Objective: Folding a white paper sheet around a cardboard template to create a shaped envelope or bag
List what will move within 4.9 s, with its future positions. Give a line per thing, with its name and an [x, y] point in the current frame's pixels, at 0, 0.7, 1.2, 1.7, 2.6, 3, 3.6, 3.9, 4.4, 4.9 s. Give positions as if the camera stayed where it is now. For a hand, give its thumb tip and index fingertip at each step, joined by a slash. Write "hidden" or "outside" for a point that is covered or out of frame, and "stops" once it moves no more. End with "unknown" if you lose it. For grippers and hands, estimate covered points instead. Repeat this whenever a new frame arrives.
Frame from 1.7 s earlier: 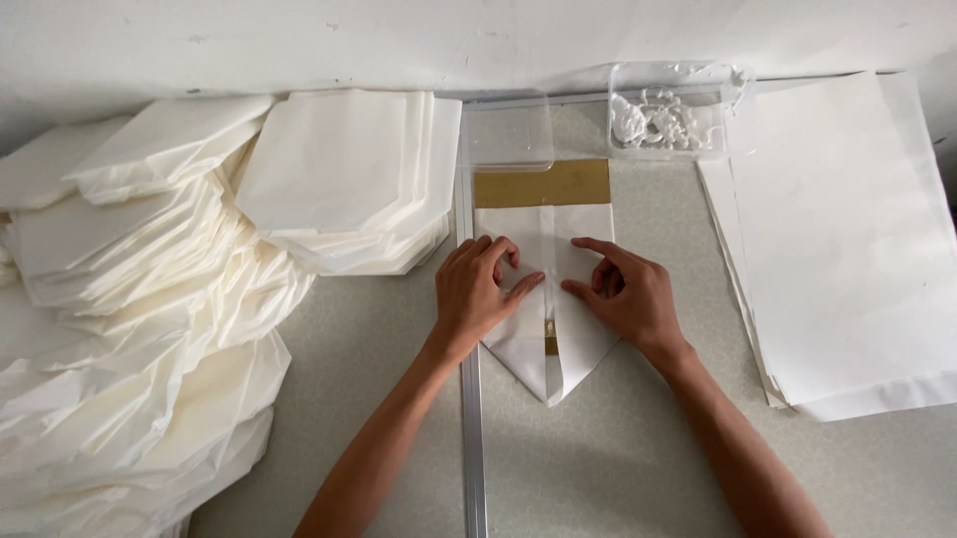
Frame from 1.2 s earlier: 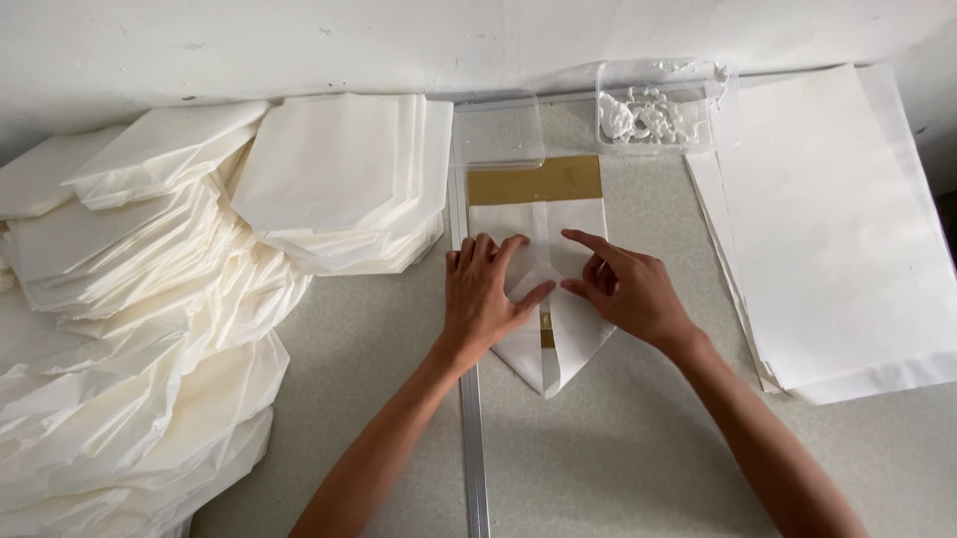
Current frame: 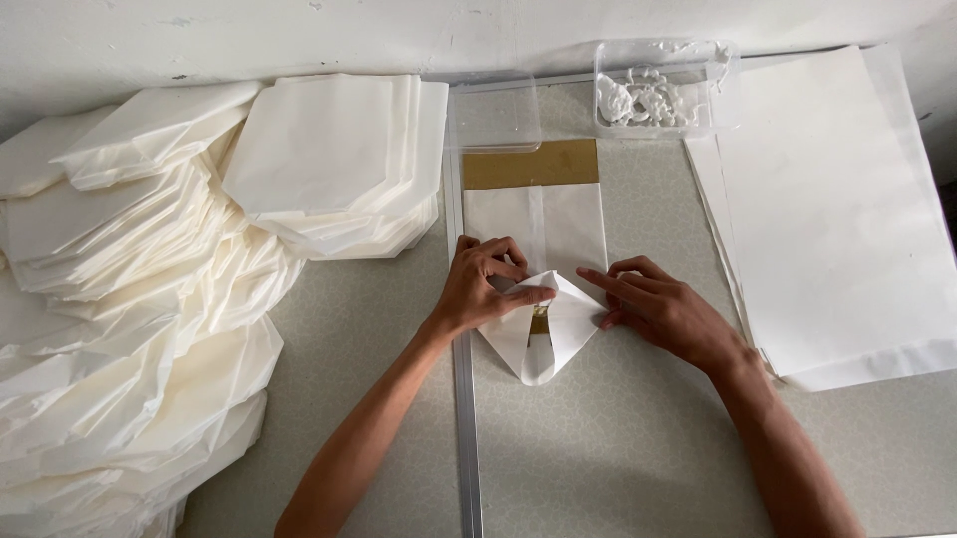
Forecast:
left hand: [551, 297]/[533, 294] [489, 311]/[482, 306] [515, 272]/[509, 285] [527, 278]/[524, 280] [507, 293]/[507, 255] [522, 272]/[519, 242] [530, 273]/[520, 250] [532, 269]/[525, 251] [535, 286]/[531, 256] [535, 282]/[531, 256]
right hand: [600, 322]/[583, 272] [585, 317]/[584, 256] [563, 286]/[567, 227] [564, 278]/[571, 224] [560, 286]/[562, 237] [566, 269]/[572, 226] [563, 291]/[559, 246] [561, 282]/[562, 236] [557, 277]/[564, 234] [565, 295]/[561, 238]

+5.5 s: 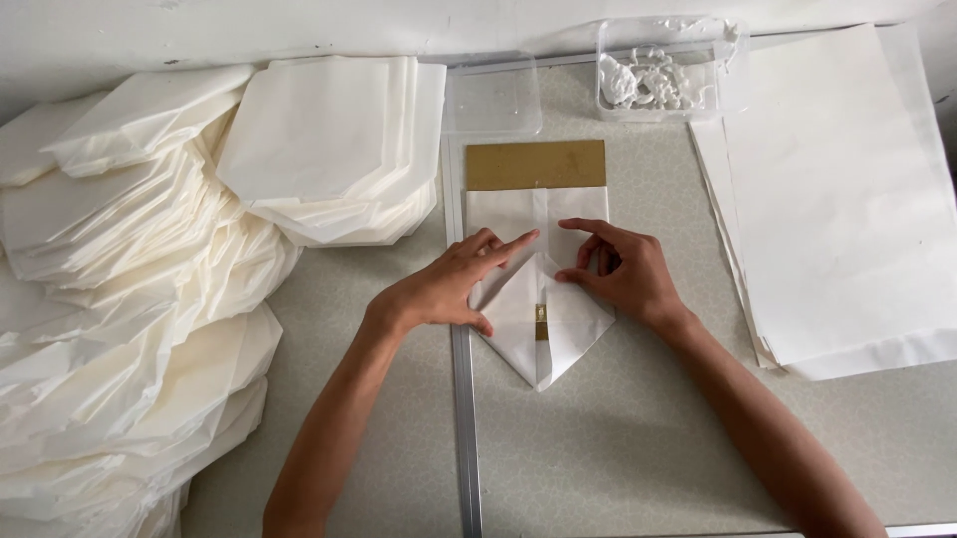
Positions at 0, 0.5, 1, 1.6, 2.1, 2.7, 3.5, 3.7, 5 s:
left hand: [493, 339]/[531, 235] [522, 289]/[528, 218] [521, 283]/[536, 227] [520, 275]/[529, 269] [524, 281]/[538, 265] [535, 277]/[538, 222] [530, 272]/[535, 232] [532, 272]/[539, 230] [533, 268]/[546, 242]
right hand: [564, 277]/[564, 225] [556, 270]/[566, 213] [564, 298]/[561, 227] [547, 367]/[540, 237] [546, 397]/[539, 255] [510, 330]/[547, 222] [495, 338]/[539, 217] [510, 338]/[555, 215] [544, 364]/[566, 232]

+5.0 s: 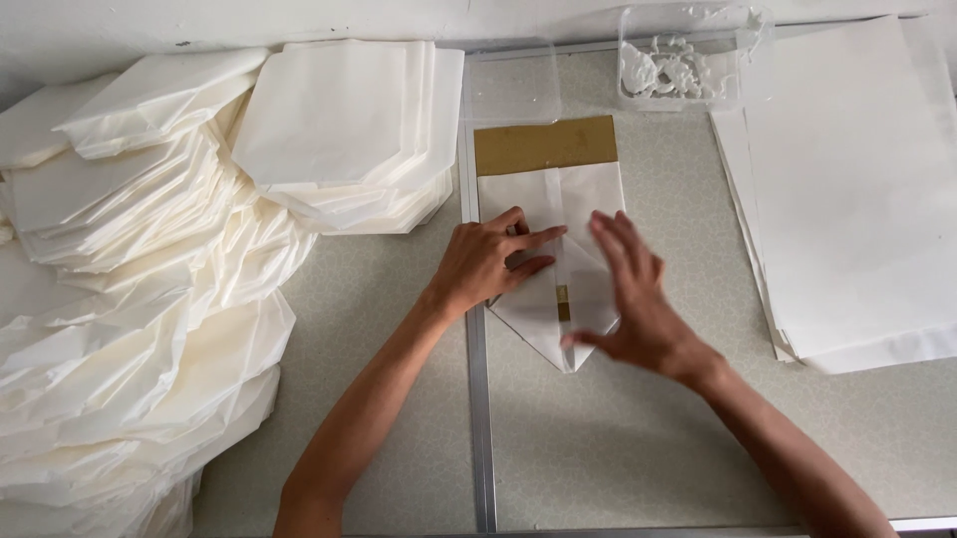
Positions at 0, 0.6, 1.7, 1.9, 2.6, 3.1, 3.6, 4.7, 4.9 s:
left hand: [549, 256]/[563, 229] [551, 259]/[560, 232] [537, 260]/[529, 262] [541, 263]/[539, 260] [545, 273]/[540, 257] [538, 258]/[536, 263] [565, 270]/[548, 257] [540, 275]/[550, 260] [545, 285]/[549, 260]
right hand: [558, 353]/[584, 219] [618, 297]/[627, 202] [591, 287]/[591, 243] [598, 275]/[597, 262] [588, 266]/[585, 256] [581, 267]/[583, 259] [586, 268]/[584, 245] [591, 271]/[583, 228] [588, 277]/[581, 237]

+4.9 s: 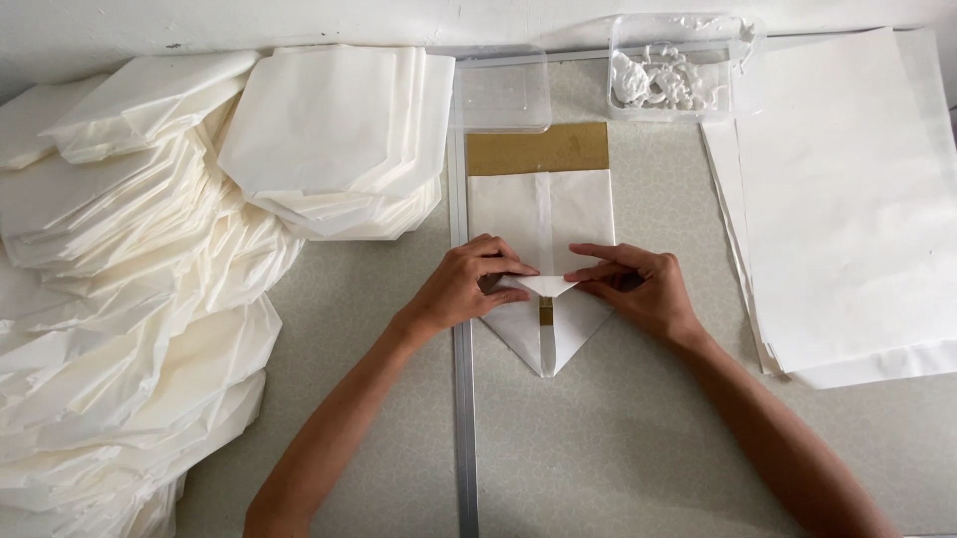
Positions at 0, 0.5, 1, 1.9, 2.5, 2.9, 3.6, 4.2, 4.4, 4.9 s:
left hand: [531, 297]/[536, 272] [526, 298]/[530, 290] [549, 300]/[543, 279] [522, 281]/[529, 270] [510, 281]/[518, 276] [508, 279]/[513, 271] [507, 282]/[516, 264] [550, 294]/[547, 270] [555, 274]/[550, 270] [557, 288]/[558, 276]
right hand: [575, 290]/[568, 249] [580, 287]/[568, 262] [596, 294]/[573, 265] [590, 293]/[567, 251] [582, 287]/[579, 247] [576, 283]/[576, 245] [584, 284]/[577, 244] stops

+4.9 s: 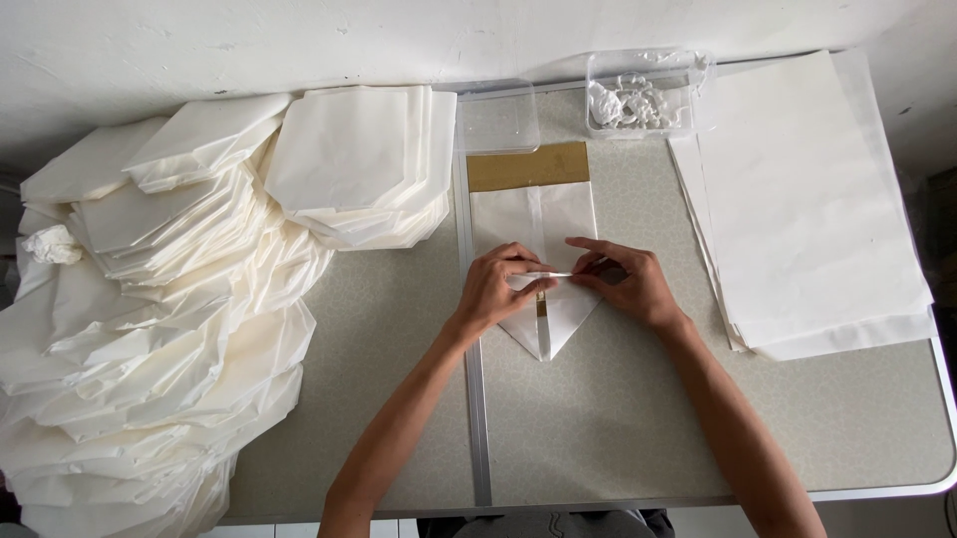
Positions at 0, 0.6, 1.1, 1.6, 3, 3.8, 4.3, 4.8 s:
left hand: [552, 281]/[553, 270] [509, 282]/[507, 276] [516, 268]/[511, 274] [560, 303]/[548, 265] [540, 291]/[530, 287] [543, 298]/[531, 285] [534, 286]/[532, 286] [535, 286]/[537, 279]
right hand: [574, 282]/[568, 241] [573, 282]/[565, 245] [576, 284]/[563, 235] [581, 282]/[567, 235] [556, 301]/[558, 235] [572, 281]/[554, 243] [553, 301]/[553, 246] [577, 275]/[558, 246]

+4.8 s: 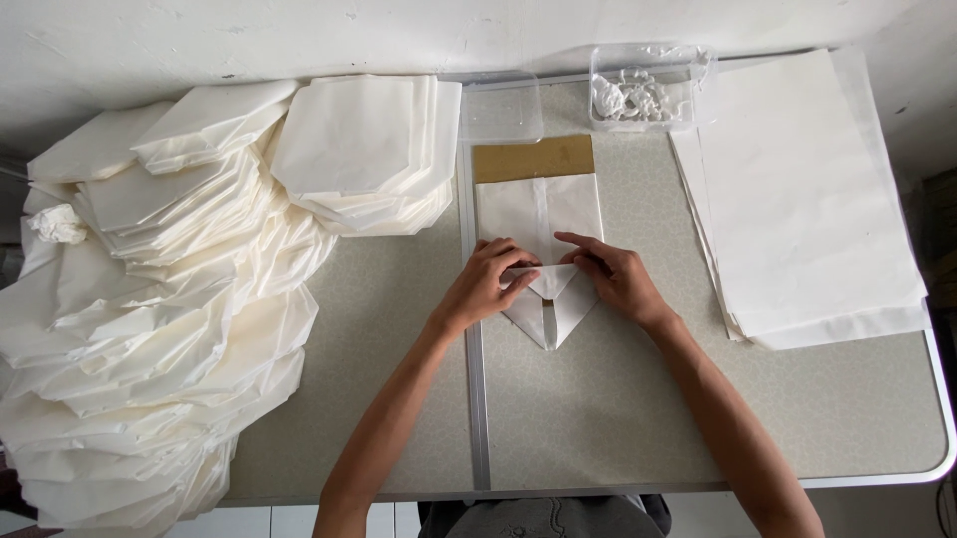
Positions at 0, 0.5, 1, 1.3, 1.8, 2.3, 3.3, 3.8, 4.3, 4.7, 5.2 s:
left hand: [537, 273]/[539, 267] [532, 278]/[545, 248] [537, 280]/[542, 237] [522, 268]/[542, 237] [537, 290]/[545, 240] [539, 293]/[547, 238] [525, 271]/[542, 239] [537, 288]/[543, 240] [533, 291]/[544, 238] [516, 285]/[545, 243] [517, 286]/[544, 250]
right hand: [578, 263]/[560, 234] [576, 269]/[558, 235] [563, 280]/[556, 236] [565, 280]/[557, 238] [561, 292]/[551, 242] [573, 285]/[568, 215] [558, 297]/[562, 220] [559, 297]/[561, 220] [553, 298]/[558, 221] [555, 299]/[558, 220] [580, 293]/[558, 226]

